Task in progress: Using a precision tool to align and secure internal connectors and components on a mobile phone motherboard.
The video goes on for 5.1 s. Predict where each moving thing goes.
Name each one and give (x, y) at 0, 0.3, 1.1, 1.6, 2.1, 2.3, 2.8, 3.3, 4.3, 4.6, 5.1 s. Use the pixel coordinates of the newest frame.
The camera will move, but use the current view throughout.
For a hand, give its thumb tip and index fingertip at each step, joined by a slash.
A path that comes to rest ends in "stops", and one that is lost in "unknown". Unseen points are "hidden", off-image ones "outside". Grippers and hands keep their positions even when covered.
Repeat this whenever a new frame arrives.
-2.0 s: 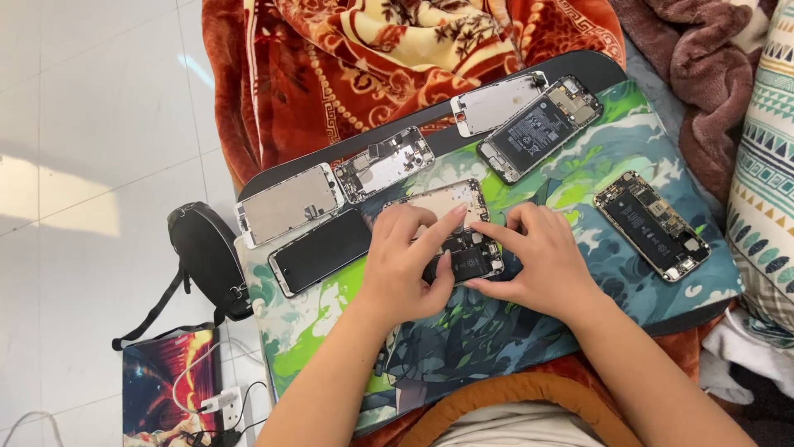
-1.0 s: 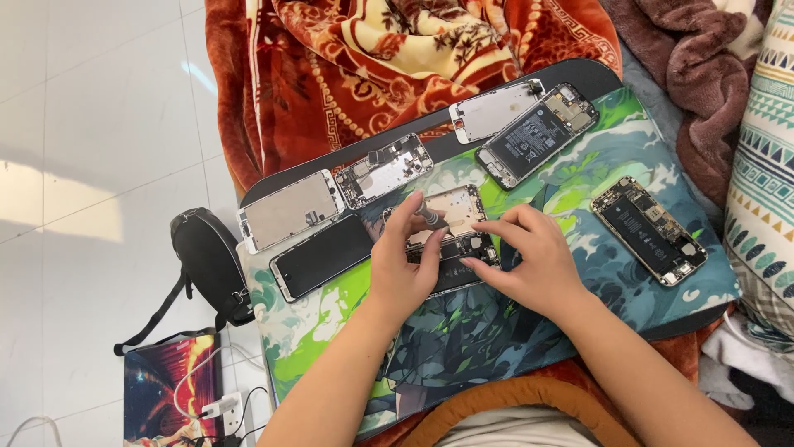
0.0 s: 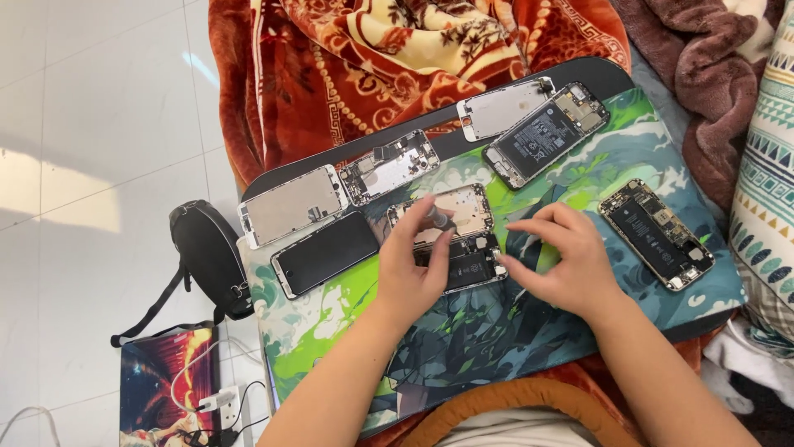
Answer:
small gray precision screwdriver: (439, 220) (483, 239) (487, 240) hidden hidden hidden hidden hidden (472, 235) (461, 232) (406, 205)
left hand: (449, 232)/(430, 195) (485, 251)/(485, 214) (484, 252)/(491, 216) (472, 274)/(515, 235) (480, 285)/(521, 241) (475, 281)/(516, 234) (507, 256)/(513, 228) (477, 273)/(512, 232) (478, 249)/(468, 210) (475, 247)/(456, 208) (417, 215)/(372, 184)
right hand: (504, 254)/(506, 231) (492, 283)/(502, 238) (490, 283)/(502, 239) (489, 284)/(502, 238) (489, 283)/(503, 236) (489, 284)/(503, 237) (490, 280)/(501, 236) (489, 281)/(499, 235) (492, 274)/(503, 237) (491, 250)/(490, 253) (460, 219)/(459, 222)

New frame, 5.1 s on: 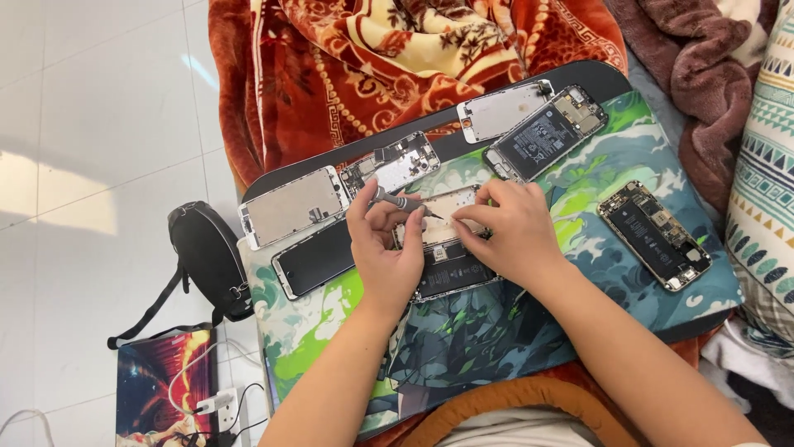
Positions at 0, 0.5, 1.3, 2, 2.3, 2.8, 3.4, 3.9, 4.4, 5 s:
small gray precision screwdriver: (406, 204) (408, 205) (493, 255) (501, 261) hidden hidden hidden hidden (503, 267) (498, 259)
left hand: (417, 214)/(372, 183) (422, 216)/(374, 182) (489, 269)/(498, 230) (496, 274)/(507, 241) (484, 288)/(522, 269) (486, 296)/(529, 267) (481, 285)/(520, 260) (485, 294)/(524, 273) (497, 277)/(511, 250) (495, 272)/(505, 237)
right hand: (460, 219)/(459, 221) (481, 212)/(475, 215) (488, 285)/(503, 243) stops

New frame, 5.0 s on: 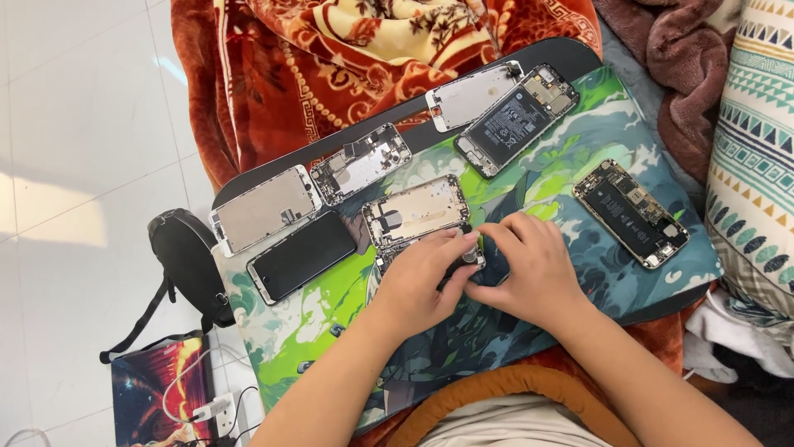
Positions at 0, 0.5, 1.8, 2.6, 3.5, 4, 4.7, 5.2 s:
small gray precision screwdriver: (470, 253) (474, 256) (449, 242) (373, 208) (457, 244) (463, 246) hidden hidden
left hand: (469, 266)/(475, 230) (471, 269)/(480, 233) (456, 257)/(444, 217) (385, 219)/(339, 190) (457, 258)/(451, 223) (463, 257)/(464, 223) (457, 277)/(491, 256) (462, 280)/(492, 245)
right hand: (468, 278)/(476, 234) (468, 278)/(476, 235) (470, 270)/(471, 241) (429, 213)/(425, 213) (468, 276)/(477, 237) stops

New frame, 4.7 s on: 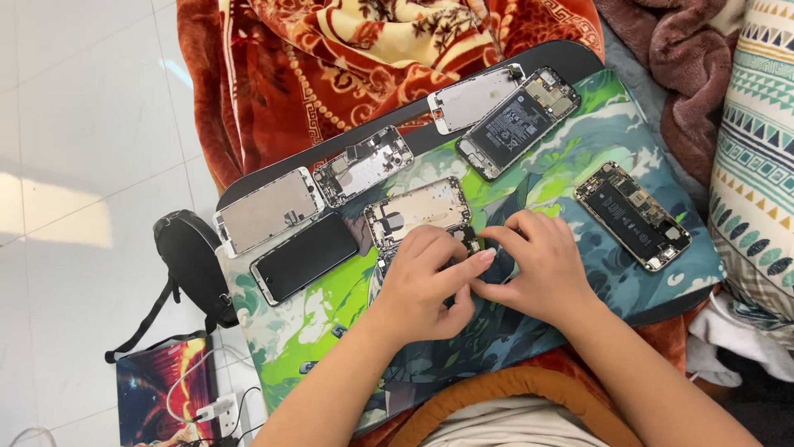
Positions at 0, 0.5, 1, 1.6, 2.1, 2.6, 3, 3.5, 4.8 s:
small gray precision screwdriver: hidden hidden (462, 248) (415, 234) (380, 214) (429, 236) (467, 252) hidden hidden
left hand: (462, 277)/(496, 256) (467, 280)/(498, 246) (464, 256)/(464, 221) (432, 246)/(388, 216) (388, 223)/(337, 198) (444, 249)/(424, 214) (468, 265)/(471, 228) (476, 273)/(488, 242) (477, 282)/(501, 258)
right hand: (470, 275)/(483, 236) (472, 276)/(482, 237) (474, 277)/(483, 237) (477, 245)/(475, 250) (435, 216)/(431, 216) (476, 279)/(485, 238) (473, 280)/(482, 240) (469, 279)/(485, 241) (475, 276)/(485, 240)

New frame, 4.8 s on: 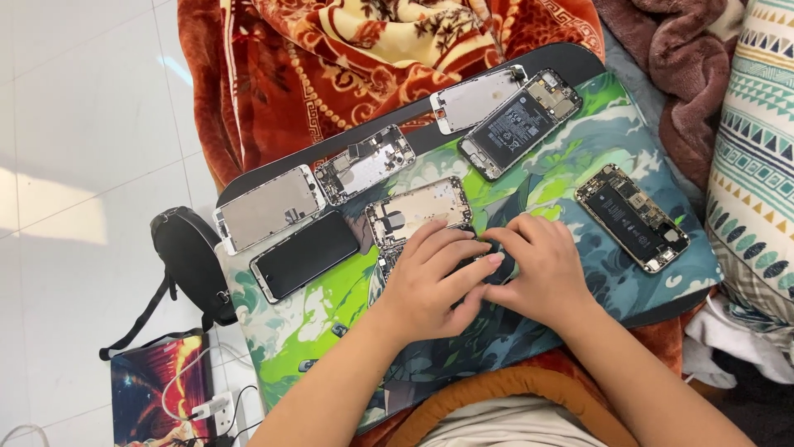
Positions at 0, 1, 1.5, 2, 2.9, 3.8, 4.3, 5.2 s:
small gray precision screwdriver: hidden (382, 215) (384, 209) (464, 227) hidden hidden hidden (464, 224)
left hand: (480, 279)/(506, 255) (392, 226)/(343, 200) (393, 218)/(346, 189) (467, 239)/(459, 207) (463, 252)/(493, 221) (465, 270)/(495, 223) (458, 261)/(485, 217) (468, 236)/(459, 200)
right hand: (478, 275)/(487, 239) (457, 229)/(452, 229) (464, 208)/(463, 211) (474, 277)/(485, 231) (472, 276)/(485, 233) (474, 277)/(487, 233) (477, 277)/(483, 233) (474, 269)/(480, 236)

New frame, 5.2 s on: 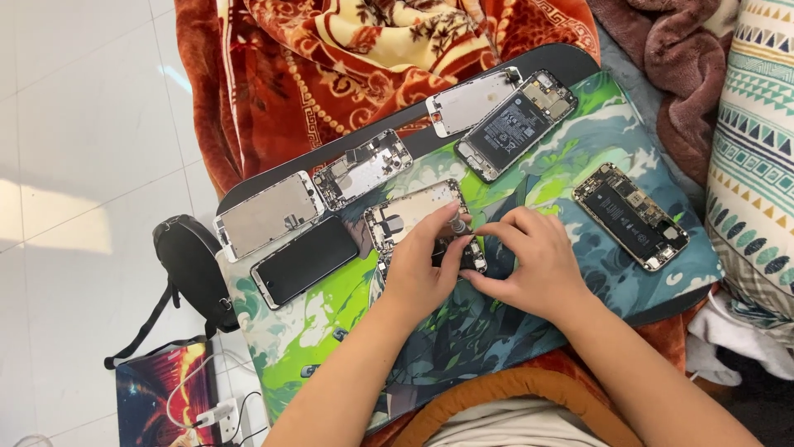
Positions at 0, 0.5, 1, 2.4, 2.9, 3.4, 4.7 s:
small gray precision screwdriver: (458, 225) (461, 226) hidden (383, 207) (459, 236) (465, 239) hidden
left hand: (462, 236)/(452, 201) (463, 237)/(458, 203) (472, 248)/(490, 216) (403, 219)/(350, 187) (460, 251)/(456, 215) (462, 252)/(467, 217) (459, 274)/(488, 235)
right hand: (470, 269)/(475, 236) (469, 275)/(477, 235) (465, 271)/(477, 234) (432, 218)/(426, 218) (470, 279)/(474, 232) stops

